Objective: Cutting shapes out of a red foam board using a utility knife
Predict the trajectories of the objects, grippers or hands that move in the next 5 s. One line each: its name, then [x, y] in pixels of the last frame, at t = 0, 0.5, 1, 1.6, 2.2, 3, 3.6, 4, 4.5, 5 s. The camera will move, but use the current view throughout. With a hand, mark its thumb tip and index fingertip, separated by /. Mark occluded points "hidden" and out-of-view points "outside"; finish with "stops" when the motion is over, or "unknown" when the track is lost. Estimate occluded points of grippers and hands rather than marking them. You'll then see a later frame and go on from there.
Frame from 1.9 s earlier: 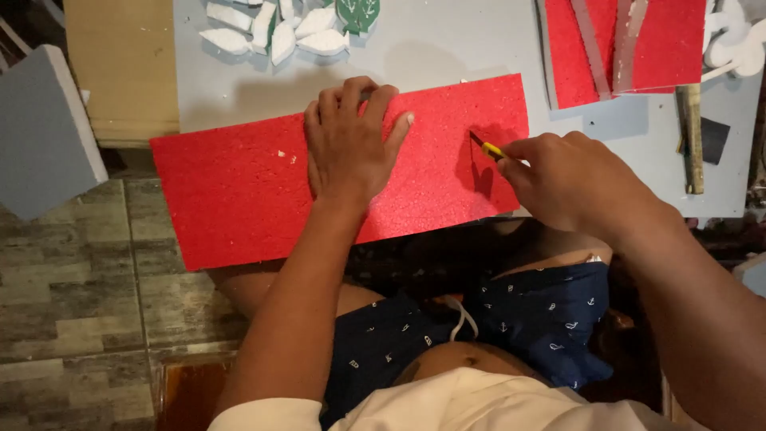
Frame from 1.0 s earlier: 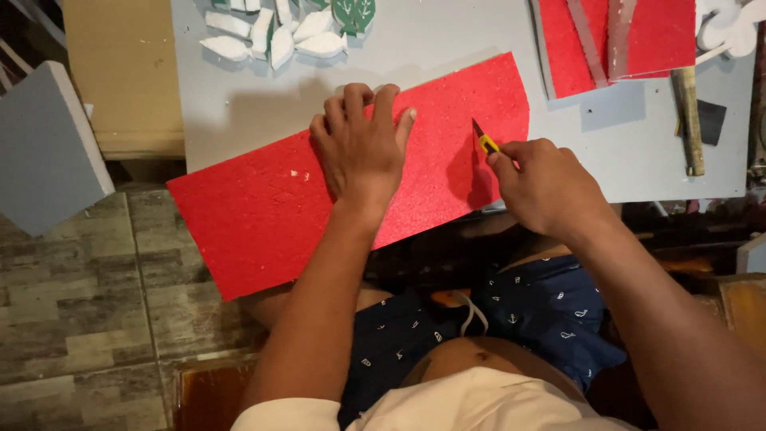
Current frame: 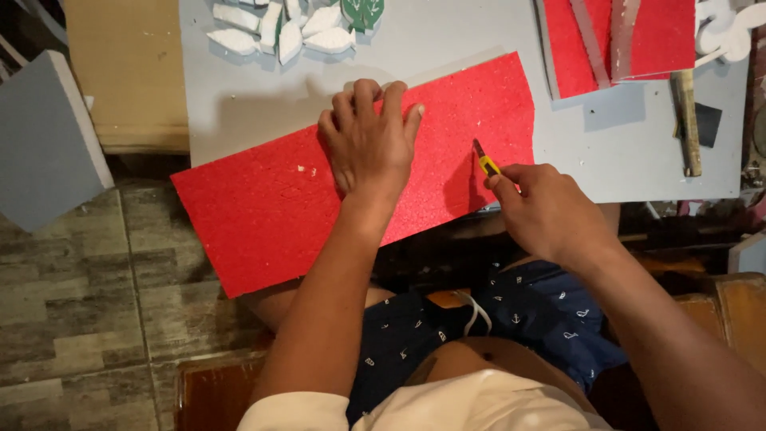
large red foam board: [363, 175] [362, 173] [361, 174] [362, 175] [375, 133] [382, 124] [382, 128] stops
yellow utility knife: [490, 166] [489, 173] [484, 188] [524, 197] [547, 133] [505, 114] [491, 107] [492, 115] [495, 127] [498, 138]
left hand: [417, 110]/[400, 95] [418, 109]/[401, 95] [418, 110]/[401, 95] [417, 110]/[401, 98] [415, 68]/[396, 53] [415, 54]/[393, 38] stops
right hand: [497, 178]/[489, 198] [496, 184]/[502, 217] [489, 201]/[501, 229] [531, 225]/[533, 192] [555, 154]/[554, 128] [517, 139]/[511, 99] [511, 135]/[496, 95] [511, 153]/[492, 102] [532, 173]/[499, 117] [544, 181]/[501, 127]

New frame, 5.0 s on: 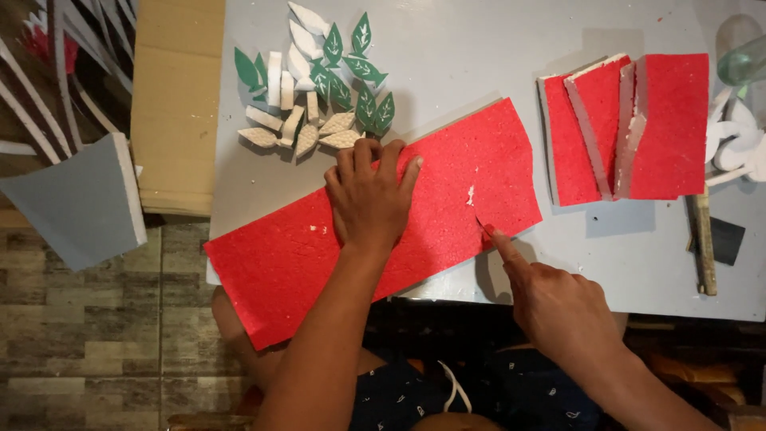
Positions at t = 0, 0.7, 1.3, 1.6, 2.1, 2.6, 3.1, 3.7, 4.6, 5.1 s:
large red foam board: [377, 224] [379, 222] [385, 232] [404, 224] [387, 241] [395, 256] [404, 242] stops
yellow utility knife: [493, 241] [514, 272] [581, 181] [609, 161] [618, 158] [735, 144] outside [563, 206] [581, 211] [490, 194]
long red foam offcut: hidden hidden hidden hidden [576, 175] [657, 148] [685, 135] stops
left hand: [416, 161]/[398, 145] [416, 161]/[398, 146] [429, 167]/[400, 153] [443, 170]/[407, 159] [462, 168]/[420, 170] [457, 153]/[415, 176] [459, 155]/[451, 135] [394, 225]/[362, 189] [394, 225]/[365, 196] [393, 222]/[364, 196]
right hand: [534, 291]/[496, 231] [538, 313]/[516, 258] [578, 191]/[561, 195] [602, 167]/[589, 178] [611, 165]/[591, 173] [718, 154]/[722, 137] outside [549, 215]/[546, 217] [576, 231]/[575, 210] [497, 220]/[494, 190]

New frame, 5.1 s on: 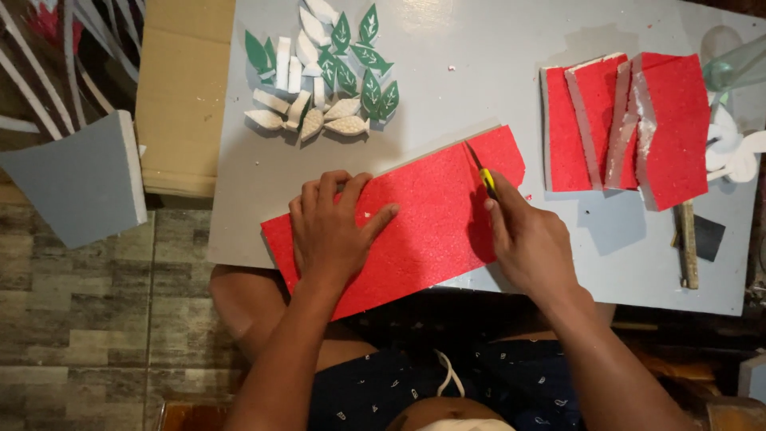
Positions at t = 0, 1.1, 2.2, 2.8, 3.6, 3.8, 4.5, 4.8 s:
yellow utility knife: [487, 181] [475, 168] [482, 205] [485, 214] [487, 219] [483, 224] [521, 250] [546, 227]
right hand: [494, 205]/[491, 178] [478, 189]/[485, 183] [486, 229]/[493, 229] [492, 240]/[500, 245] [491, 247]/[502, 253] [488, 251]/[497, 255] [537, 293]/[533, 263] [550, 243]/[541, 218]

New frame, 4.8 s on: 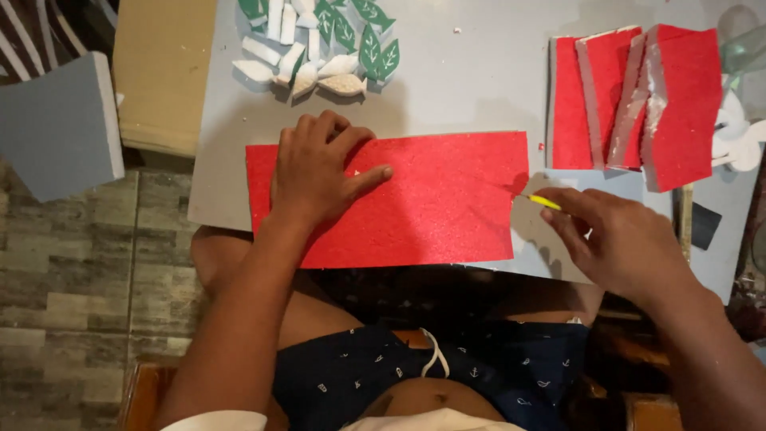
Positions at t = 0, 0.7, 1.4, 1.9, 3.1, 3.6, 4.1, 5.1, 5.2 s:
large red foam board: [385, 201] [386, 202] [385, 202] [387, 202] [385, 202] [384, 201] [388, 205] [373, 209] [369, 210]
yellow utility knife: [546, 202] [518, 202] [512, 201] [518, 205] [540, 221] [629, 214] [587, 149] [571, 173] [569, 174]
left hand: [389, 170]/[368, 138] [389, 172]/[367, 140] [388, 173]/[367, 141] [390, 172]/[366, 141] [388, 171]/[365, 138] [387, 172]/[365, 141] [390, 174]/[356, 139] [384, 179]/[349, 128] [385, 180]/[349, 126]
right hand: [549, 219]/[541, 194] [527, 212]/[521, 195] [531, 217]/[527, 192] [537, 222]/[538, 201] [553, 238]/[547, 213] [631, 228]/[630, 241] [545, 167]/[571, 163] [543, 179]/[549, 186] [541, 179]/[544, 184]

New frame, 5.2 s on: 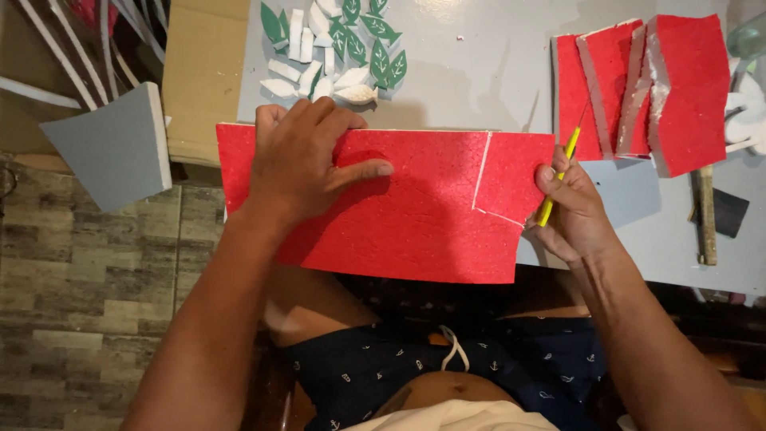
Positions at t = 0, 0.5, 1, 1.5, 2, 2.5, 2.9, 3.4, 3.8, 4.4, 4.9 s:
large red foam board: [378, 204] [368, 199] [407, 196] [422, 198] stops
yellow utility knife: [566, 162] [672, 118] [602, 148] [537, 176] [501, 170] [498, 167] [499, 178] [504, 211] [504, 231] [505, 256] [510, 178]
small red foam offcut: [515, 176] [598, 121] [699, 93] stops
left hand: [389, 173]/[357, 129] [382, 157]/[347, 141] [411, 148]/[377, 150] [419, 156]/[373, 158] [418, 153]/[376, 161] stops
right hand: [539, 168]/[544, 174] [627, 118]/[642, 127] outside/[735, 95] [531, 194]/[534, 174] [504, 191]/[506, 184] [504, 192]/[506, 186] [502, 200]/[504, 200] [507, 234]/[512, 224] [510, 256]/[515, 237] [509, 285]/[509, 257] [509, 200]/[512, 189]

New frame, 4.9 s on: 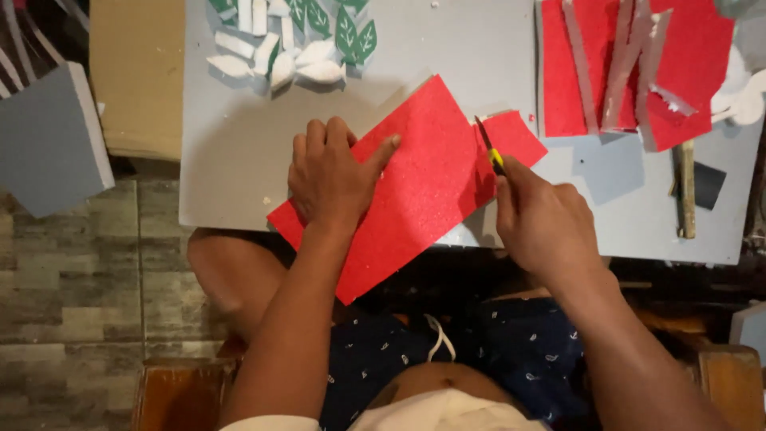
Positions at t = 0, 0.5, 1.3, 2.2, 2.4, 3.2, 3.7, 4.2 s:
large red foam board: [402, 188] [403, 188] [400, 188] [394, 204] [379, 205] [379, 184] [379, 180] [388, 167]
yellow utility knife: [497, 160] [489, 154] [498, 240] [663, 145] [722, 157] [561, 168] [524, 156] [510, 189]
small red foam offcut: hidden hidden hidden [555, 172] [604, 179] [593, 176] stops
left hand: [395, 136]/[353, 150] [395, 135]/[354, 148] [398, 134]/[350, 148] [397, 148]/[382, 161] [399, 148]/[385, 156] [355, 165]/[334, 122] [354, 164]/[326, 118] [365, 159]/[331, 122]
right hand: [497, 185]/[499, 171] [490, 177]/[496, 176] [500, 275]/[502, 256] [578, 171]/[631, 170] [633, 167]/[695, 176] [556, 189]/[564, 211] [523, 175]/[523, 165] [511, 206]/[509, 188]

